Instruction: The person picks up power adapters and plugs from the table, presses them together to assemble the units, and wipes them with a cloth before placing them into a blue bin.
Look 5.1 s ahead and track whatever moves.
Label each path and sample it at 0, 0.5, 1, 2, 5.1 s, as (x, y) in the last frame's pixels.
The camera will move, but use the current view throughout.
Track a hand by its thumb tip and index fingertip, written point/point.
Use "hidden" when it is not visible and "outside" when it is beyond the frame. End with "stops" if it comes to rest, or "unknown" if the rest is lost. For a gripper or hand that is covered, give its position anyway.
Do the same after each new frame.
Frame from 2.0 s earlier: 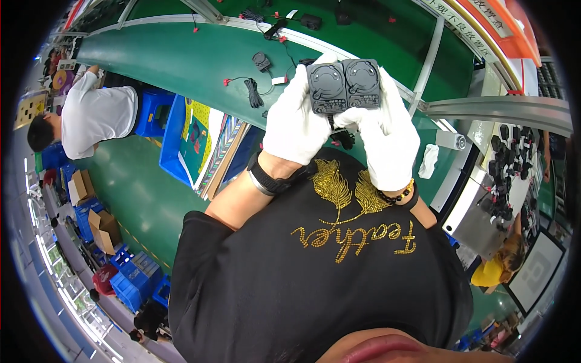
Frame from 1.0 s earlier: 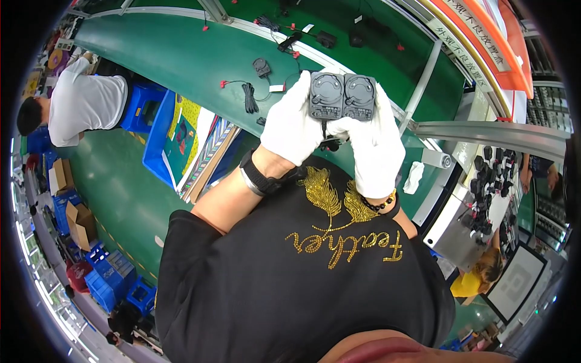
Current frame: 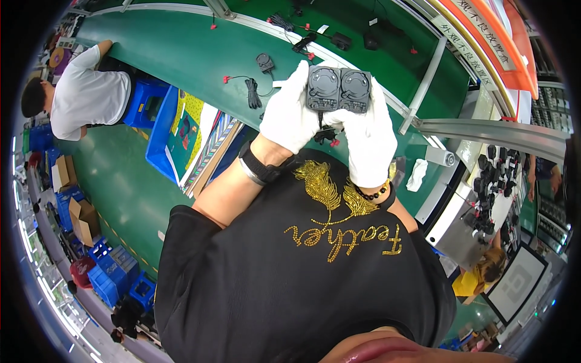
pair of black power adapters with cables: (339, 89) (340, 87) (335, 85) (120, 111) hidden
left hand: (304, 71)/(332, 66) (298, 59)/(338, 65) (286, 59)/(334, 64) (103, 132)/(113, 89) unknown
right hand: (348, 113)/(369, 80) (352, 110)/(367, 79) (348, 108)/(363, 73) (349, 62)/(352, 48) (264, 116)/(258, 109)

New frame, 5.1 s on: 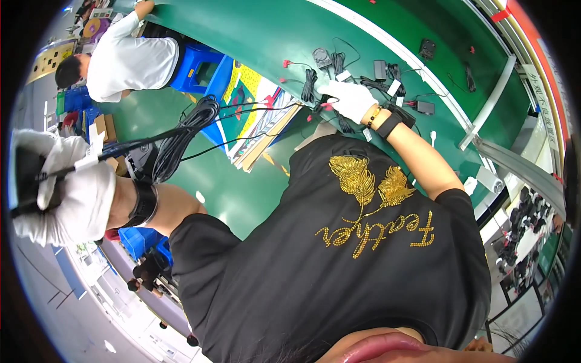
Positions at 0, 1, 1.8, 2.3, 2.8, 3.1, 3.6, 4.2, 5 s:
pair of black power adapters with cables: hidden (90, 175) (273, 110) (285, 109) (268, 131) (268, 133) (286, 146) (293, 169) (281, 168)
black power adapter with cable: hidden outside outside outside outside (316, 30) (326, 27) stops
black power adapter with cable: hidden hidden hidden hidden hidden hidden (425, 9) (425, 9) (430, 26)
right hand: (330, 103)/(324, 94) (399, 30)/(392, 10) outside (379, 8)/outside (363, 14)/(363, 13) (331, 39)/(332, 36) (452, 82)/(464, 72) (413, 41)/(416, 23) (411, 30)/(410, 28)

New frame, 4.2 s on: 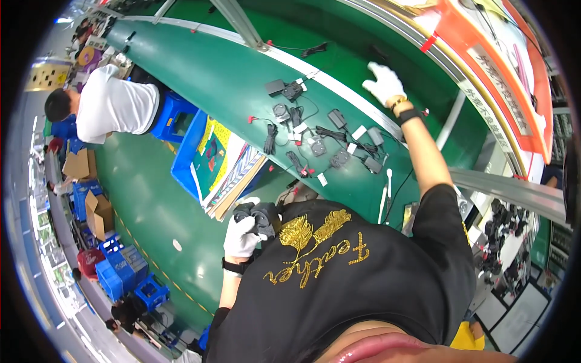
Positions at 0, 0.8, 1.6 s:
pair of black power adapters with cables: (255, 218) (245, 217) (243, 212)
black power adapter with cable: (379, 54) (382, 68) hidden
left hand: (252, 223)/(257, 202) (240, 217)/(243, 198) (237, 213)/(235, 196)
right hand: (366, 85)/(369, 67) (365, 74)/(364, 73) (309, 156)/(309, 142)

